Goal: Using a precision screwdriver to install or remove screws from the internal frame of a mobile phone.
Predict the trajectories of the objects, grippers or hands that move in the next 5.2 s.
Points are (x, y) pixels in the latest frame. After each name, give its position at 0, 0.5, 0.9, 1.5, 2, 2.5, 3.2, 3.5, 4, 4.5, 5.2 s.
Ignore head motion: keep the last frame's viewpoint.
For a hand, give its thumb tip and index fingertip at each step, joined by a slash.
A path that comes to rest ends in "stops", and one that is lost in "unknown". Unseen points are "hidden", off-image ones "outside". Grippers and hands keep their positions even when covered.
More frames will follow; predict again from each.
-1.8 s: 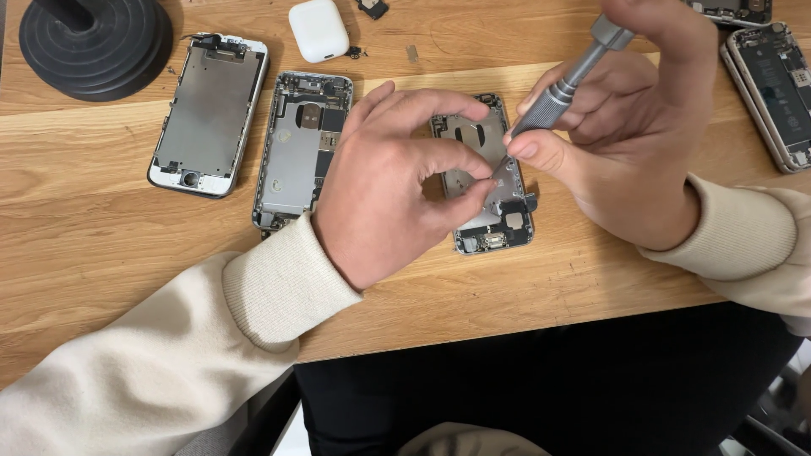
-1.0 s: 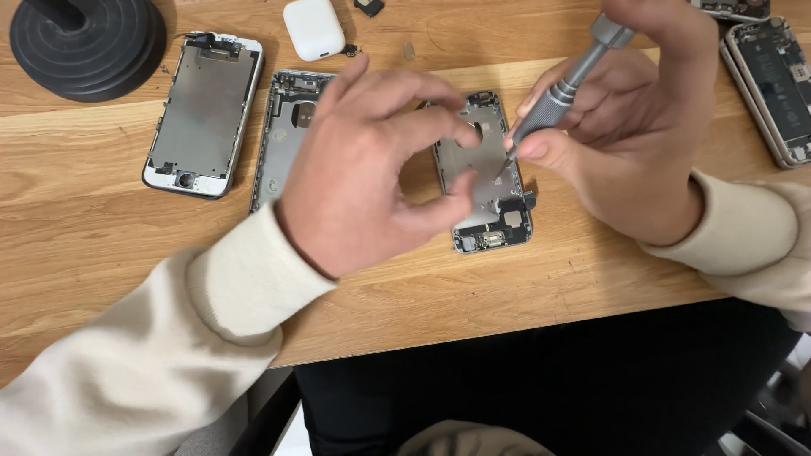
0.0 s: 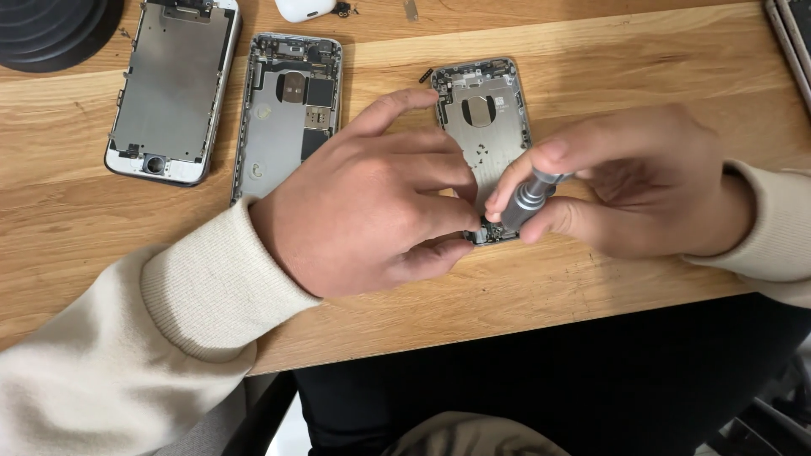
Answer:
silver precision screwdriver: (528, 198) (524, 207) (526, 226) (540, 220) (550, 235) (570, 245) (533, 81) (520, 92) (562, 41) (572, 39) (584, 46)
left hand: (466, 248)/(464, 231) (464, 250)/(458, 233) (463, 251)/(467, 230) (460, 246)/(461, 234) (463, 246)/(467, 231) (468, 257)/(464, 239) (441, 142)/(448, 120) (452, 149)/(452, 129) (489, 199)/(499, 157) (502, 186)/(495, 163) (503, 184)/(491, 157)
right hand: (533, 236)/(543, 154) (539, 230)/(537, 180) (548, 231)/(546, 223) (593, 247)/(572, 213) (559, 283)/(579, 238) (585, 276)/(537, 253) (505, 136)/(559, 8) (497, 145)/(542, 30) (531, 106)/outside (534, 103)/outside (537, 125)/outside

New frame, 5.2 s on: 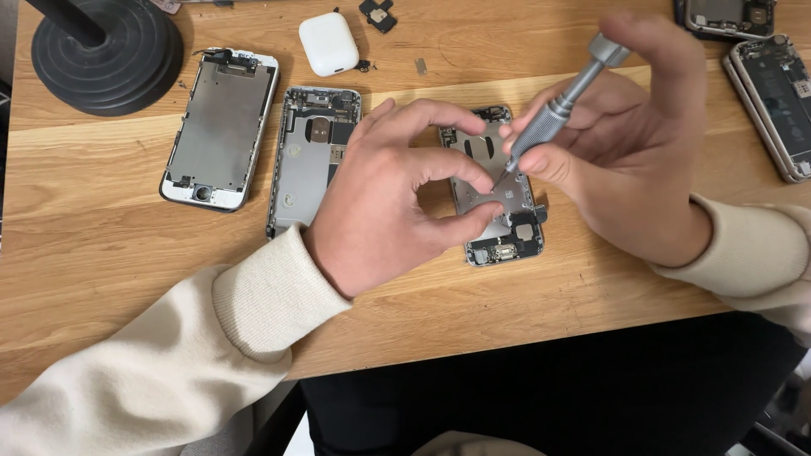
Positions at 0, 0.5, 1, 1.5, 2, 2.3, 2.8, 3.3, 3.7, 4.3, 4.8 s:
silver precision screwdriver: (559, 108) (559, 116) (563, 120) (562, 140) (502, 216) (498, 218) (493, 235) (502, 237) (501, 240) (483, 242) (515, 129)
left hand: (499, 215)/(488, 191) (499, 212)/(490, 192) (499, 210)/(492, 194) (465, 202)/(478, 181) (440, 219)/(457, 239) (433, 219)/(449, 236) (425, 218)/(432, 241) (420, 215)/(450, 237) (428, 217)/(466, 235) (438, 214)/(445, 243) (436, 183)/(453, 177)
right hand: (525, 166)/(607, 37) (521, 172)/(612, 43) (518, 181)/(618, 49) (522, 194)/(619, 75) (491, 258)/(510, 177) (480, 253)/(499, 198) (499, 267)/(498, 219) (531, 307)/(525, 226) (510, 239)/(519, 227) (495, 252)/(485, 244) (496, 173)/(530, 80)

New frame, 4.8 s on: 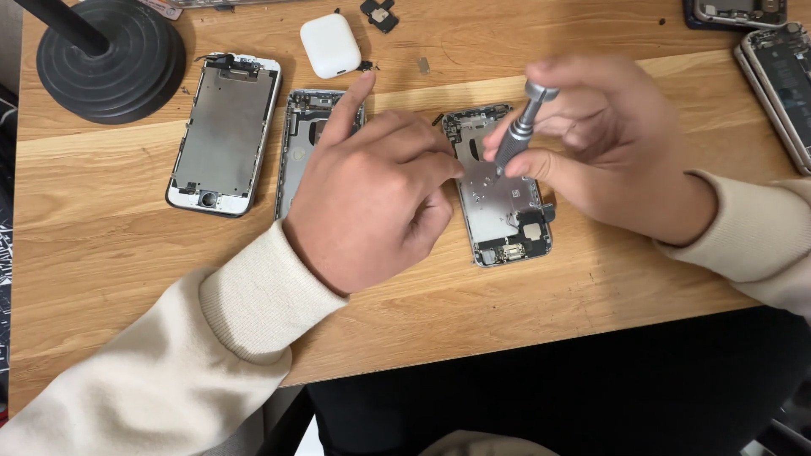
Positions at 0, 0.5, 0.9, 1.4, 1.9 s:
silver precision screwdriver: (521, 129) (503, 152) (528, 138) (539, 130) (538, 131)
left hand: (442, 185)/(459, 178) (446, 191)/(459, 177) (499, 227)/(491, 193) (491, 217)/(494, 194) (493, 213)/(493, 204)
right hand: (503, 174)/(536, 79) (490, 192)/(515, 111) (507, 182)/(557, 77) (525, 177)/(573, 69) (518, 177)/(573, 74)

